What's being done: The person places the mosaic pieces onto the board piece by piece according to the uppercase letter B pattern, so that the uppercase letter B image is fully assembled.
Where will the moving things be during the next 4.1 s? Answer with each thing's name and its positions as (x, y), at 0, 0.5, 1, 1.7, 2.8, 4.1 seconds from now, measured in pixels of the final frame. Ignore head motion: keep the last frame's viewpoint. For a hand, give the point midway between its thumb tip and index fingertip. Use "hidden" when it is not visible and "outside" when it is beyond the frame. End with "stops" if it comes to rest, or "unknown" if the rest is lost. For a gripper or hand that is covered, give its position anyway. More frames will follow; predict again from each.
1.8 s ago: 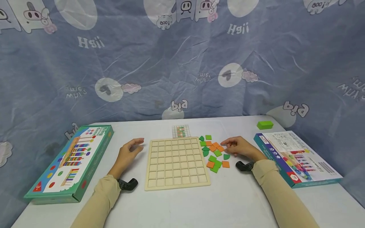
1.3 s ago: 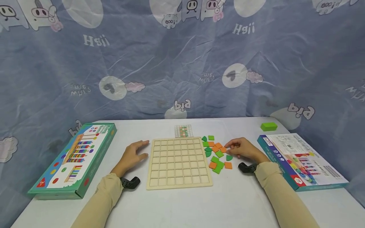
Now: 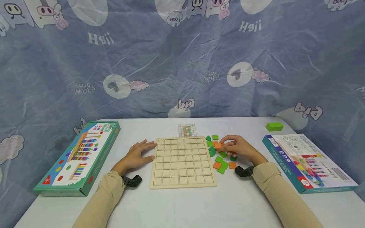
orange square tile: (217, 145) (206, 144) (193, 141) (177, 139) (174, 146) (174, 146)
right hand: (225, 146) (212, 145) (200, 141) (182, 139) (180, 146) (211, 124)

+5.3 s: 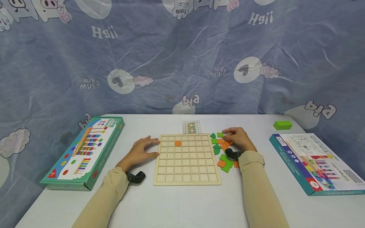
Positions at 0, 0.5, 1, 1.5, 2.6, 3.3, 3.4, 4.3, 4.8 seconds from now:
light green square tile: (220, 135) (220, 134) (218, 132) (211, 131) (190, 135) (185, 139) (184, 140) stops
right hand: (227, 135) (226, 134) (225, 132) (217, 132) (196, 135) (191, 140) (191, 141) (192, 138) (210, 128)

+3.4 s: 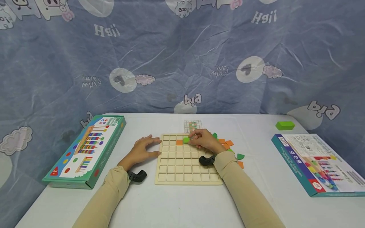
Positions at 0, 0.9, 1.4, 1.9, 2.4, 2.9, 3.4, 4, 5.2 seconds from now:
dark green quarter-circle tile: (215, 136) (215, 136) (215, 136) (215, 136) (215, 135) (213, 133) (204, 135) (196, 139) (192, 142)
right hand: (193, 141) (194, 138) (211, 127) (219, 131) (218, 135) (217, 132) (208, 132) (200, 138) (197, 140)

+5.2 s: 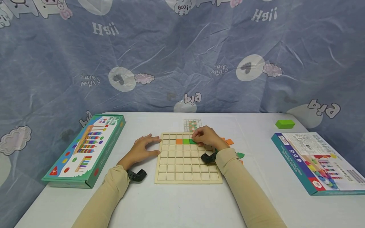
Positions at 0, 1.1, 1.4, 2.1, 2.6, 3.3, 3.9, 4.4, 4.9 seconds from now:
orange square tile: hidden hidden hidden (230, 142) (230, 142) (230, 142) (225, 137) (215, 136) (206, 136)
right hand: (196, 139) (196, 138) (202, 136) (229, 129) (237, 134) (236, 142) (230, 138) (221, 137) (211, 137)

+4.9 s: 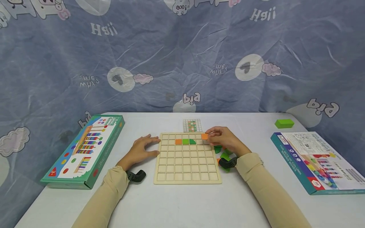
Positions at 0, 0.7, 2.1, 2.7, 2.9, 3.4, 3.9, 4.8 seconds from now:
orange square tile: (205, 136) (195, 140) (193, 147) stops
dark green quarter-circle tile: (218, 149) (218, 149) (218, 149) (218, 149) (218, 149) (218, 149) (218, 150) (207, 143)
right hand: (210, 137) (201, 141) (200, 146) (209, 142) (216, 146) (222, 152) (222, 152) (211, 141)

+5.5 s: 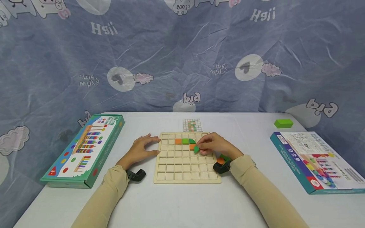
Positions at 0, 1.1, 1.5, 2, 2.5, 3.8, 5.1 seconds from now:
light green square tile: hidden (229, 150) (229, 150) (229, 150) (229, 150) (228, 150) (204, 140)
right hand: (201, 147) (198, 151) (198, 148) (212, 135) (226, 135) (236, 152) (211, 142)

